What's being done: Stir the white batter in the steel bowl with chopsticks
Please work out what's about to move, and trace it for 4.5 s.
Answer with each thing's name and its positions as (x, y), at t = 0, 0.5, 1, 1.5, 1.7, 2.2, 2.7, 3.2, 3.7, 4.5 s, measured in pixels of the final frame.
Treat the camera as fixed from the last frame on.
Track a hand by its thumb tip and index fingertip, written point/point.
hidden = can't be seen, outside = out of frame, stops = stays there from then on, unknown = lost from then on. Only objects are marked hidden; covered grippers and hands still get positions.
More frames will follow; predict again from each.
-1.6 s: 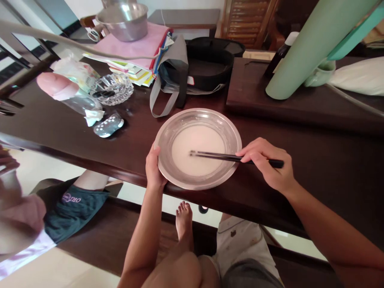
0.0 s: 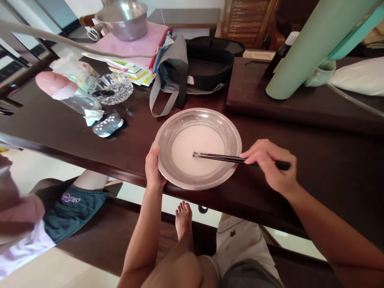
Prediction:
pair of black chopsticks: (242, 160) (245, 150) (250, 160) (236, 155) (241, 163) (252, 152) (243, 162) (256, 152) (239, 161) (249, 151)
right hand: (255, 153)/(246, 164) (259, 149)/(248, 159) (262, 151)/(251, 165) (254, 153)/(245, 164) (257, 154)/(248, 167) (265, 146)/(253, 159) (259, 151)/(250, 163) (268, 145)/(256, 160) (256, 152)/(247, 163) (265, 146)/(252, 158)

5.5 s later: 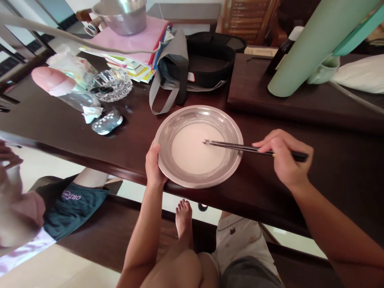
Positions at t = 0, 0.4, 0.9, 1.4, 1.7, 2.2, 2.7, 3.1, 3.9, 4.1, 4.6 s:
pair of black chopsticks: (256, 150) (261, 152) (234, 153) (262, 159) (262, 156) (236, 155) (261, 158) (247, 162) (251, 154) (242, 163) (258, 156)
right hand: (269, 143)/(256, 157) (269, 143)/(257, 157) (252, 153)/(244, 161) (268, 147)/(257, 162) (270, 146)/(257, 160) (256, 152)/(247, 162) (269, 147)/(257, 163) (262, 152)/(251, 165) (264, 150)/(253, 163) (259, 154)/(248, 166) (269, 148)/(256, 164)

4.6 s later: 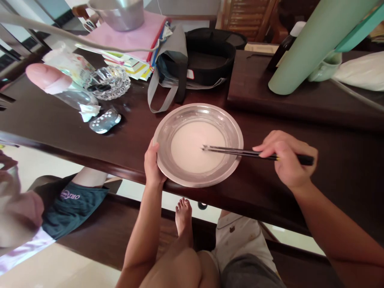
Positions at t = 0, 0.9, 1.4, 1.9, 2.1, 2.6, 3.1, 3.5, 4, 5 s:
pair of black chopsticks: (258, 154) (237, 150) (256, 159) (240, 150) (247, 159) (250, 151) (240, 159) (238, 154) (258, 156) (253, 157)
right hand: (268, 147)/(256, 162) (255, 151)/(246, 160) (267, 147)/(254, 162) (258, 152)/(247, 160) (261, 150)/(249, 162) (264, 148)/(251, 161) (258, 152)/(247, 163) (258, 151)/(247, 161) (267, 147)/(253, 160) (264, 148)/(252, 160)

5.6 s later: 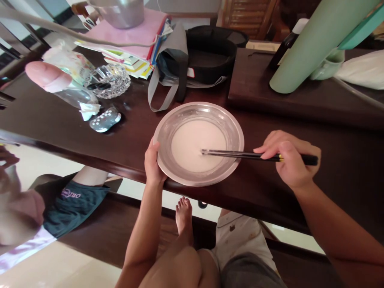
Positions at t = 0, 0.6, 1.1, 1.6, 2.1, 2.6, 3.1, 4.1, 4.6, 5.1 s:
pair of black chopsticks: (259, 156) (259, 152) (237, 156) (267, 155) (238, 153) (262, 156) (241, 149) (243, 149) (256, 158) (241, 150)
right hand: (269, 145)/(256, 160) (270, 145)/(256, 159) (256, 152)/(247, 162) (276, 144)/(260, 160) (258, 151)/(248, 161) (270, 145)/(256, 159) (259, 148)/(248, 158) (260, 148)/(249, 158) (265, 149)/(252, 162) (259, 151)/(248, 161)

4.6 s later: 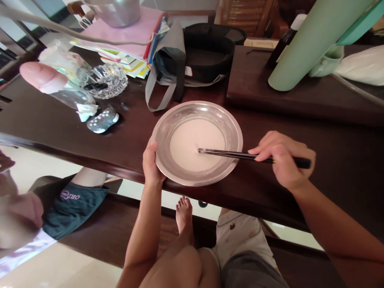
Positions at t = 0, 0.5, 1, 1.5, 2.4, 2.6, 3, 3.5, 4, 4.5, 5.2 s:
pair of black chopsticks: (254, 157) (240, 148) (254, 156) (238, 149) (237, 157) (257, 154) (252, 157) (247, 150) (242, 158) (252, 150) (262, 154)
right hand: (264, 148)/(251, 161) (257, 149)/(247, 160) (264, 147)/(251, 161) (256, 149)/(246, 159) (255, 152)/(244, 162) (266, 146)/(253, 160) (264, 147)/(251, 161) (261, 149)/(249, 160) (257, 152)/(246, 163) (262, 147)/(250, 160) (269, 145)/(255, 160)

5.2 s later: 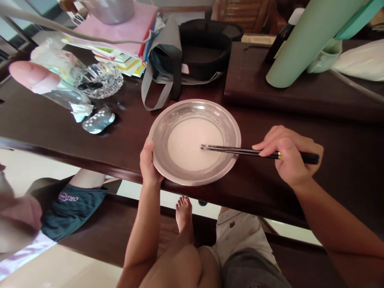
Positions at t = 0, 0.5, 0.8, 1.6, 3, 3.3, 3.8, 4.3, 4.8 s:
pair of black chopsticks: (260, 153) (233, 152) (234, 155) (253, 147) (250, 154) (256, 156) (242, 147) (250, 155) (245, 145)
right hand: (267, 143)/(253, 158) (251, 150)/(242, 159) (252, 150)/(242, 159) (264, 142)/(250, 155) (261, 145)/(248, 159) (263, 145)/(251, 160) (259, 145)/(247, 157) (261, 143)/(249, 160) (262, 142)/(249, 155)

